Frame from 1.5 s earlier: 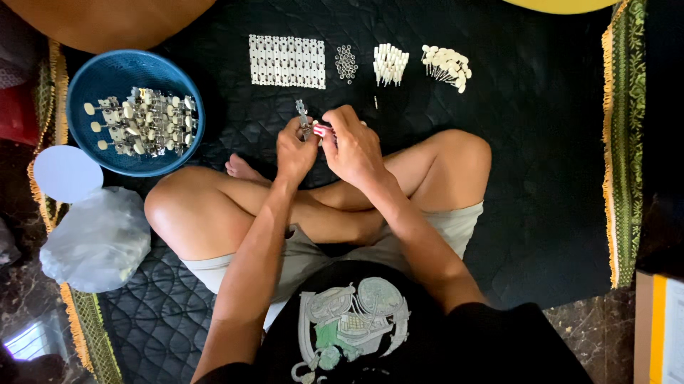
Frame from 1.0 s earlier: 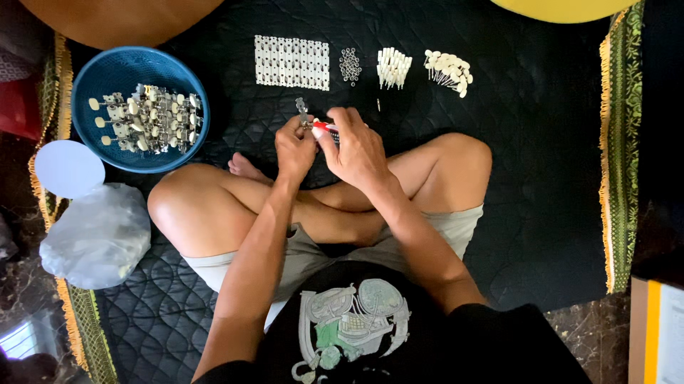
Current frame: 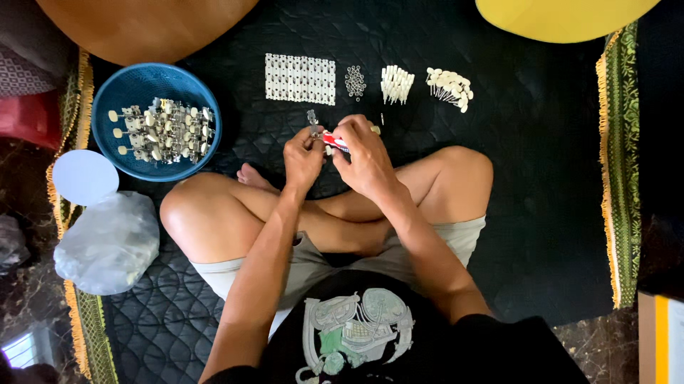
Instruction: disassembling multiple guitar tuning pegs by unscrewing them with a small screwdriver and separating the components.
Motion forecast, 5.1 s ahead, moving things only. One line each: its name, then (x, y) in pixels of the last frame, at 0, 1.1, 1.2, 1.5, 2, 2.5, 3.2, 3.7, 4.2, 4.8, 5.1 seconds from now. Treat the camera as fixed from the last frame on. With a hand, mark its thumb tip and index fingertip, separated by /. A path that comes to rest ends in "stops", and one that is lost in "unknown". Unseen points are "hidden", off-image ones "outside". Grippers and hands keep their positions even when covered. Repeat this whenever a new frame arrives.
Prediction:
small screwdriver with flag-pattern handle: (333, 141) (343, 145) (343, 142) (344, 138) (337, 148) (337, 151) (368, 99) (354, 95) (346, 120) (401, 102) (391, 104)
metal tuner base plate: (315, 128) (318, 135) (317, 135) (322, 138) (327, 139) (327, 140) (323, 140) stops
left hand: (317, 141)/(322, 129) (313, 131)/(325, 132) (313, 129)/(325, 132) (317, 130)/(328, 131) (324, 136)/(335, 142) (325, 140)/(336, 147) (321, 136)/(330, 137) (321, 133)/(332, 135) stops
right hand: (337, 149)/(334, 136) (344, 154)/(347, 142) (346, 154)/(346, 136) (342, 152)/(347, 136) (333, 151)/(326, 136) (335, 148)/(328, 141) (356, 107)/(356, 106) (349, 101)/(356, 96) (331, 129)/(329, 132) (394, 110)/(395, 107) (387, 111)/(391, 106)

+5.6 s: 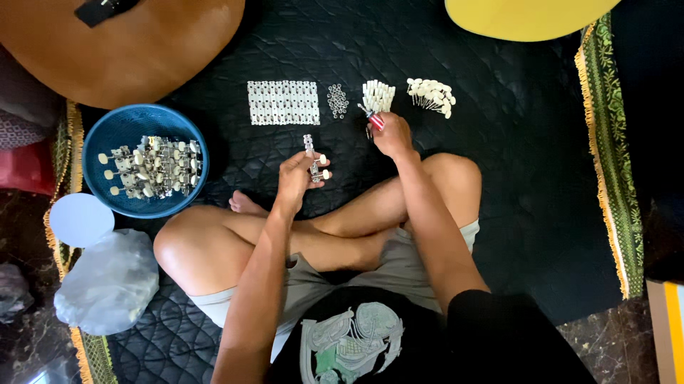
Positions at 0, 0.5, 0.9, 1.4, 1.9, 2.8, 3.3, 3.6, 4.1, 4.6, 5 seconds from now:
small screwdriver with flag-pattern handle: (375, 121) (342, 152) (356, 143) (477, 93) (473, 95) (466, 97) (476, 92) (346, 162) (340, 161) (346, 160) (345, 164)
metal tuner base plate: (311, 158) (316, 157) (326, 165) (316, 157) (318, 155) (318, 156) (312, 153) (306, 154) (311, 155) (317, 153) (318, 151)
tuning key with cream button: (322, 160) (325, 159) (337, 142) (461, 99) (455, 106) (451, 105) hidden hidden hidden hidden hidden
tuning key with cream button: (325, 174) (330, 174) (335, 183) (327, 174) (328, 174) (329, 175) (328, 167) (321, 166) (323, 171) (327, 167) (329, 168)
left hand: (312, 154)/(322, 156) (323, 165)/(326, 153) (332, 173)/(337, 166) (323, 166)/(325, 160) (325, 164)/(327, 158) (326, 166)/(326, 159) (324, 168)/(319, 152) (319, 167)/(316, 151) (319, 168)/(318, 155) (322, 173)/(321, 159) (331, 175)/(326, 159)
right hand: (369, 127)/(374, 123) (327, 160)/(327, 153) (344, 143)/(343, 139) (463, 99)/(464, 95) (465, 103)/(465, 101) (457, 107)/(456, 103) (463, 91)/(465, 93) (340, 168)/(344, 170) (324, 175)/(325, 169) (326, 169)/(326, 163) (328, 172)/(327, 164)

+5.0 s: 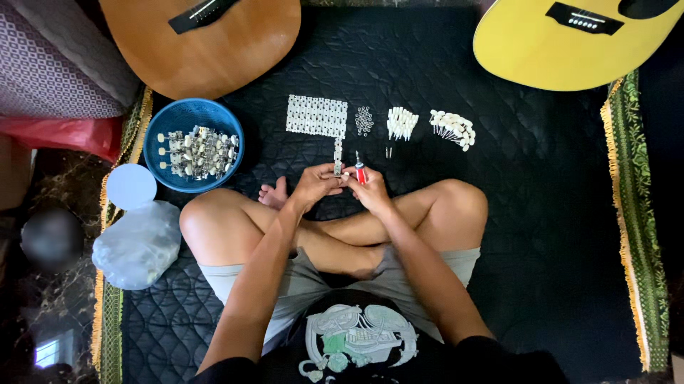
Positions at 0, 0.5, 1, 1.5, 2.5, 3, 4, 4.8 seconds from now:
small screwdriver with flag-pattern handle: (360, 174) (355, 182) (339, 186) (338, 185) (337, 186) (340, 190) (330, 173) (332, 164)
metal tuner base plate: (338, 158) (319, 146) (324, 148) (325, 150) (332, 159) (324, 156) (318, 149) (319, 149)
tuning key with cream button: (345, 175) (332, 160) stops
left hand: (345, 181)/(344, 167) (334, 165)/(329, 156) (334, 166)/(332, 153) (335, 167)/(334, 156) (330, 173)/(332, 162) (325, 170)/(329, 160) (325, 169)/(324, 155) (331, 167)/(328, 157)
right hand: (343, 178)/(344, 172) (354, 193)/(360, 177) (335, 191)/(338, 177) (334, 191)/(338, 180) (336, 191)/(331, 179) (348, 182)/(332, 190) (331, 181)/(329, 167) (329, 171)/(337, 152)

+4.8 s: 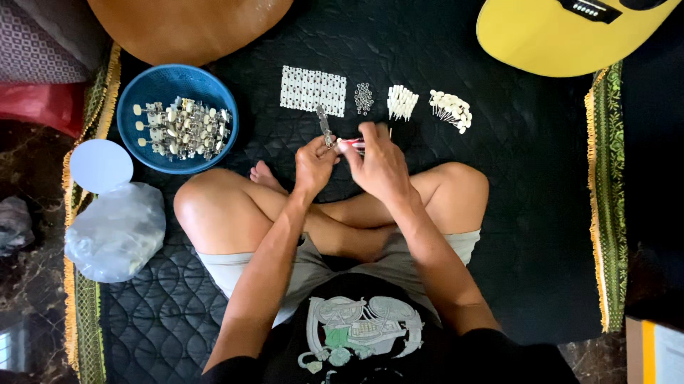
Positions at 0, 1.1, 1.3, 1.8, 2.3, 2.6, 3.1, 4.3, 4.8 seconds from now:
left hand: (337, 146)/(333, 135) (336, 146)/(332, 136) (334, 148)/(333, 135) (335, 149)/(334, 137) (324, 140)/(332, 135) stops
right hand: (346, 151)/(356, 130) (348, 144)/(353, 137) (341, 154)/(346, 136) (350, 148)/(352, 141) (346, 157)/(347, 141) (346, 155)/(345, 138) (351, 154)/(346, 143) (349, 158)/(342, 147) (351, 153)/(350, 143)

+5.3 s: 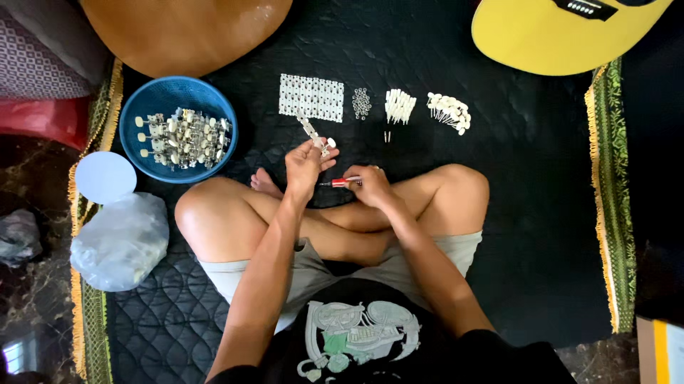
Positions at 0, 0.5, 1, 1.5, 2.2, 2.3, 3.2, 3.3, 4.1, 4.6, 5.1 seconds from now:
metal tuner base plate: (312, 134) (327, 137) (332, 141) (330, 143) (331, 137) (331, 137) (333, 141) (333, 141) (338, 146) stops
tuning key with cream button: (330, 143) (344, 152) (343, 156) (343, 160) (345, 156) (345, 156) (346, 159) (346, 159) (350, 162) (394, 134) (479, 137)
left hand: (319, 147)/(325, 140) (332, 152)/(339, 147) (335, 151)/(343, 150) (333, 153)/(340, 154) (332, 149)/(342, 151) (332, 150)/(343, 152) (335, 153)/(343, 153) (335, 152)/(343, 153) (340, 158)/(345, 154) (343, 162)/(348, 164) (342, 159)/(348, 161)
right hand: (346, 181)/(343, 177) (348, 150)/(344, 140) (341, 159)/(337, 154) (360, 137)/(357, 136) (367, 115)/(371, 115) (362, 123)/(357, 123) (399, 128)/(397, 127) (395, 128)/(395, 127) (349, 165)/(348, 157) (400, 138)/(396, 136) (485, 137)/(483, 133)

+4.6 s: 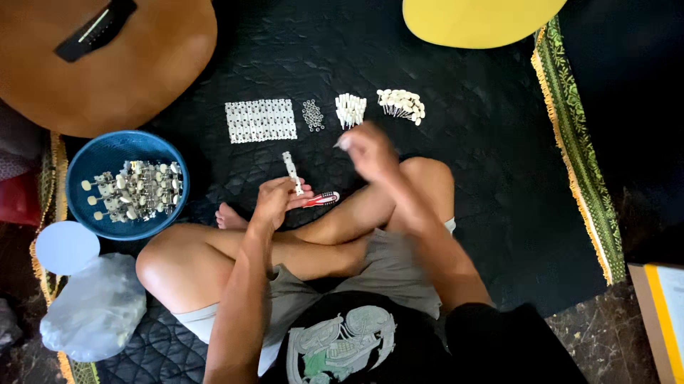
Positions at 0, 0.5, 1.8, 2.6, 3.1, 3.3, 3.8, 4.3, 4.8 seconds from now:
metal tuner base plate: (292, 173) (298, 166) (296, 164) (262, 165) (210, 178) (204, 175) (199, 174) (176, 191) (133, 178)
tuning key with cream button: (341, 144) (436, 123) (419, 120) hidden hidden hidden hidden hidden hidden
left hand: (298, 182)/(306, 182) (298, 178)/(305, 178) (297, 178)/(303, 176) (277, 180)/(283, 174) (254, 180)/(257, 169) (264, 177)/(232, 180) (280, 177)/(288, 169) (268, 175)/(273, 166) (172, 196)/(169, 185)
right hand: (348, 146)/(342, 146) (442, 121)/(438, 118) (423, 122)/(423, 119) (280, 187)/(275, 179) (245, 187)/(244, 181) (244, 186)/(243, 179) (243, 181)/(243, 174) (202, 182)/(199, 176) (149, 178)/(140, 183)

